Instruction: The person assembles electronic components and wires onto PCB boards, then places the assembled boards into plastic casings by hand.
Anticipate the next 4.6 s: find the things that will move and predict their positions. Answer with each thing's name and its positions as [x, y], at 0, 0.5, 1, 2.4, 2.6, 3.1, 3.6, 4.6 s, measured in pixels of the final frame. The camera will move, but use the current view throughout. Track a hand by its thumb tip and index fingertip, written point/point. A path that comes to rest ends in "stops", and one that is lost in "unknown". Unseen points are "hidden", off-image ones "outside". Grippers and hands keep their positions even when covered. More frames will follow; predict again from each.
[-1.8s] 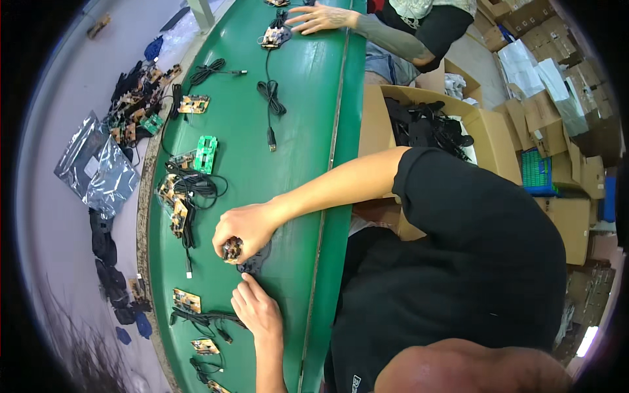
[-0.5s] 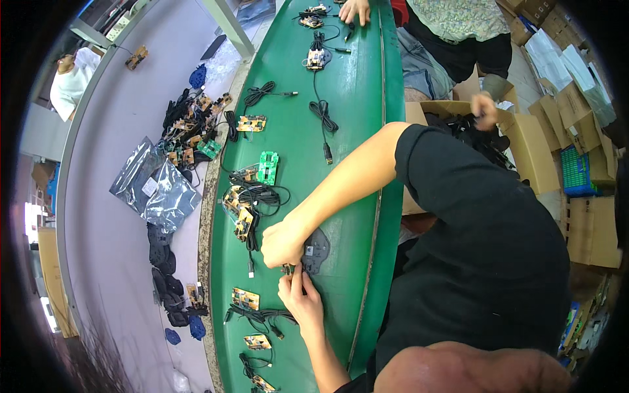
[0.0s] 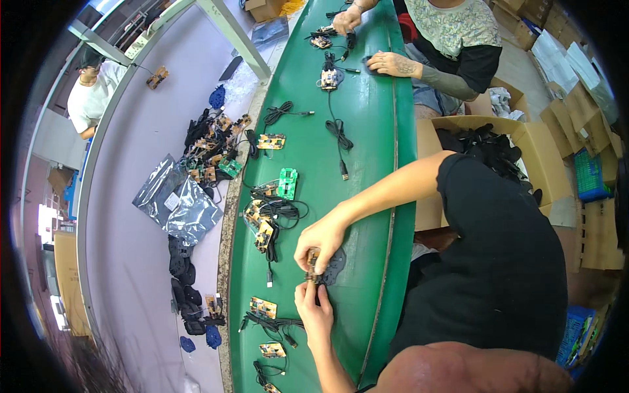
tan circuit board with USB cable: [313, 261] [324, 271] [320, 273] [335, 272] [335, 274] [333, 276] [334, 271] [333, 265]
left hand: [320, 286]/[315, 280] [321, 283]/[314, 270] [330, 279]/[316, 268] [341, 281]/[324, 271] [340, 279]/[323, 269] [339, 277]/[322, 267] [341, 275]/[324, 266] [343, 272]/[326, 262]
right hand: [321, 276]/[312, 271] [341, 272]/[327, 273] [338, 270]/[330, 267] [344, 266]/[337, 263] [337, 263]/[333, 259] [334, 264]/[332, 256] [344, 261]/[331, 260] [354, 249]/[339, 240]

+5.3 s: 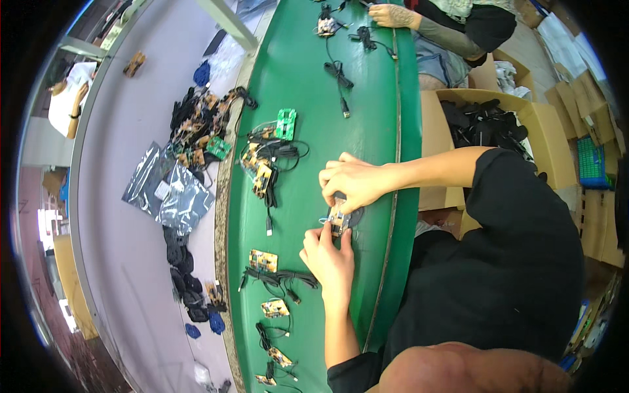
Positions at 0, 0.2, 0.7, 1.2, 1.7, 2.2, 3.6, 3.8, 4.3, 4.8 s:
tan circuit board with USB cable: [338, 218] [340, 219] [346, 217] [344, 216] [347, 206] [382, 86] stops
black plastic mouse base: [348, 215] [351, 215] [351, 210] [350, 211] [354, 203] [389, 92] stops
black plastic mouse base: hidden hidden hidden hidden hidden hidden hidden hidden [329, 275] [329, 298]
small clear plastic lens: hidden hidden hidden hidden hidden hidden [196, 341] [205, 339] [236, 331] [296, 309]
left hand: [347, 232]/[328, 223] [347, 234]/[328, 223] [351, 233]/[332, 224] [350, 230]/[331, 219] [353, 225]/[333, 215] [309, 299]/[297, 296] [327, 310]/[304, 299] [334, 312]/[315, 300] [343, 304]/[328, 291] [336, 306]/[314, 298]
right hand: [342, 212]/[339, 204] [349, 213]/[344, 208] [359, 208]/[346, 209] [350, 207]/[344, 202] [358, 205]/[332, 193] [317, 218]/[298, 216] [196, 331]/[195, 330] [197, 334]/[196, 333] [198, 340]/[199, 337] [304, 291]/[299, 290]

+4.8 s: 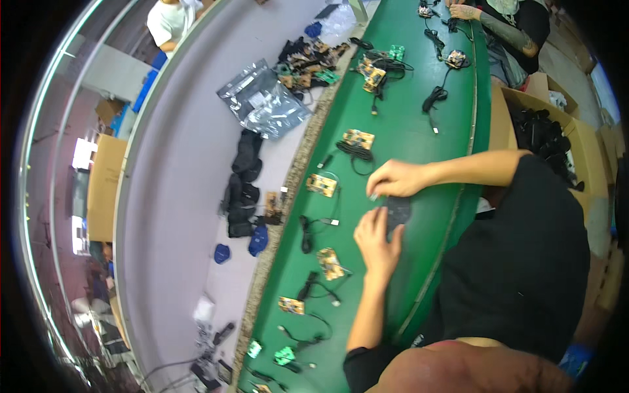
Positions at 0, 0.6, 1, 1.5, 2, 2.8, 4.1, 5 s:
black plastic mouse base: [396, 213] [395, 201] [394, 195] [395, 191] [401, 189] stops
tan circuit board with USB cable: [368, 68] [368, 68] [368, 68] [393, 19] outside [444, 223] [387, 173] [376, 189]
small clear plastic lens: [374, 196] [393, 189] [398, 188] [398, 188] [398, 188] [398, 188] hidden hidden
left hand: [400, 227]/[384, 207] [402, 210]/[378, 192] [397, 210]/[375, 195] [396, 205]/[376, 191] [382, 201]/[359, 190] [414, 239]/[413, 234] [390, 220]/[384, 210] [388, 207]/[387, 197]
right hand: [378, 193]/[372, 194] [397, 194]/[392, 192] [388, 96]/[375, 86] [383, 23]/[385, 19] outside [457, 226]/[424, 221] [383, 188]/[374, 180] [382, 187]/[374, 185]

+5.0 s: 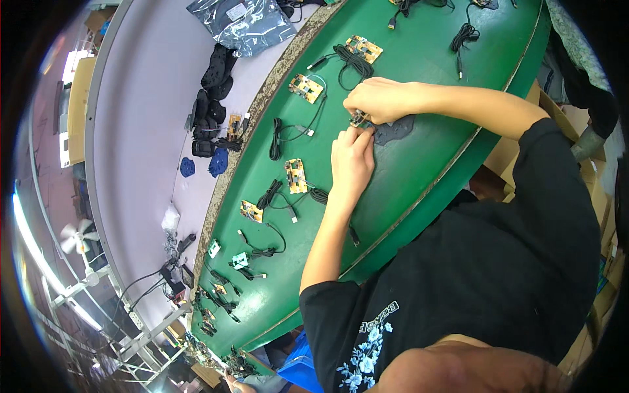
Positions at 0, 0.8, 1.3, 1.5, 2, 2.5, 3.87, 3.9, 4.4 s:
black plastic mouse base: [393, 129] [385, 126] [397, 121] [396, 121] [399, 120] [401, 118] [411, 115] [410, 115] [413, 110]
tan circuit board with USB cable: [361, 119] [379, 126] [388, 117] [387, 117] [390, 116] [391, 116] [401, 113] stops
left hand: [370, 140]/[372, 129] [370, 138]/[371, 120] [387, 137]/[376, 123] [388, 139]/[376, 128] [386, 140]/[375, 128] [389, 133]/[375, 121] [401, 132]/[386, 118] [402, 131]/[387, 116] [407, 124]/[393, 113]
right hand: [370, 116]/[362, 111] [399, 134]/[388, 128] [404, 113]/[387, 103] [406, 118]/[391, 109] [406, 116]/[393, 112] [397, 113]/[395, 106] [415, 108]/[398, 97] [416, 108]/[399, 97] [413, 96]/[411, 91]

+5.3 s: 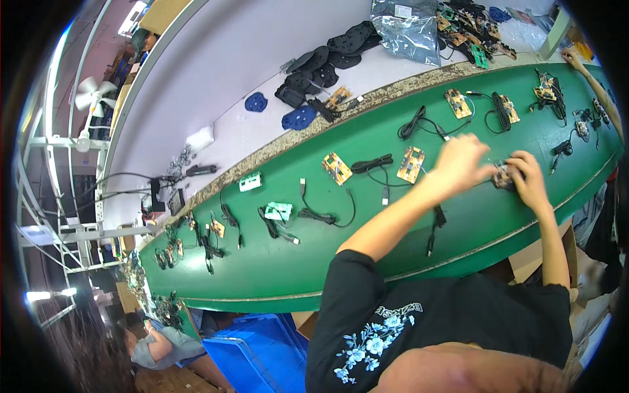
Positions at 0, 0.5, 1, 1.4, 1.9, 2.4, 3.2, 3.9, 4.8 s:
black plastic mouse base: [505, 178] [568, 181] stops
tan circuit board with USB cable: [502, 176] [566, 177] stops
black plastic mouse base: hidden [314, 61] [451, 196] [432, 213] [449, 198] [451, 204] [432, 200] [426, 199] [438, 193]
left hand: [489, 173]/[483, 152] [319, 62]/[314, 61] [435, 195]/[440, 191] [237, 142]/[225, 135] [241, 142]/[238, 141] [443, 210]/[443, 203] [385, 234]/[393, 229] [357, 305]/[362, 300] [437, 220]/[444, 187]
right hand: [513, 170]/[511, 160] [532, 170]/[533, 159] [441, 202]/[438, 181] [461, 238]/[451, 221] [466, 215]/[464, 200] [450, 216]/[448, 206] [448, 207]/[449, 204] [548, 104]/[548, 84] unknown

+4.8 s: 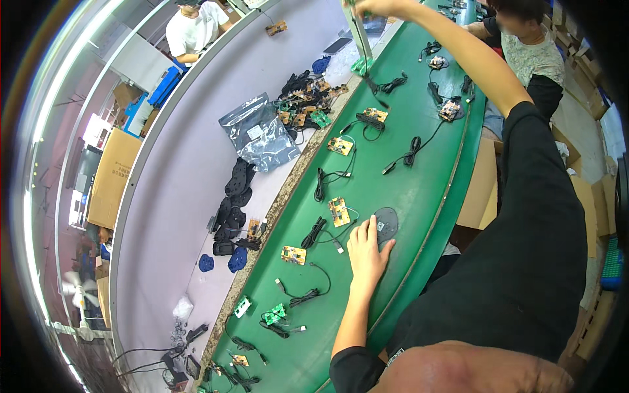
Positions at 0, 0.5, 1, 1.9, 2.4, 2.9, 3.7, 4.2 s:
black plastic mouse base: [384, 225] [385, 228] [367, 277] [376, 275] [375, 276] [369, 282] stops
tan circuit board with USB cable: [352, 7] [411, 15] hidden hidden hidden hidden [363, 258] [365, 263]
green circuit board with USB cable: [362, 67] [365, 103] hidden hidden hidden hidden hidden hidden
small clear plastic lens: [380, 226] [381, 229] [364, 275] [370, 278] stops
left hand: [391, 242]/[372, 216] [387, 245]/[372, 227] [366, 295]/[346, 273] [373, 280]/[367, 276] [372, 279]/[367, 274] [293, 309]/[257, 309] [355, 291]/[351, 287] [358, 296]/[357, 291]
right hand: [361, 17]/[349, 13] [399, 20]/[394, 16] unknown

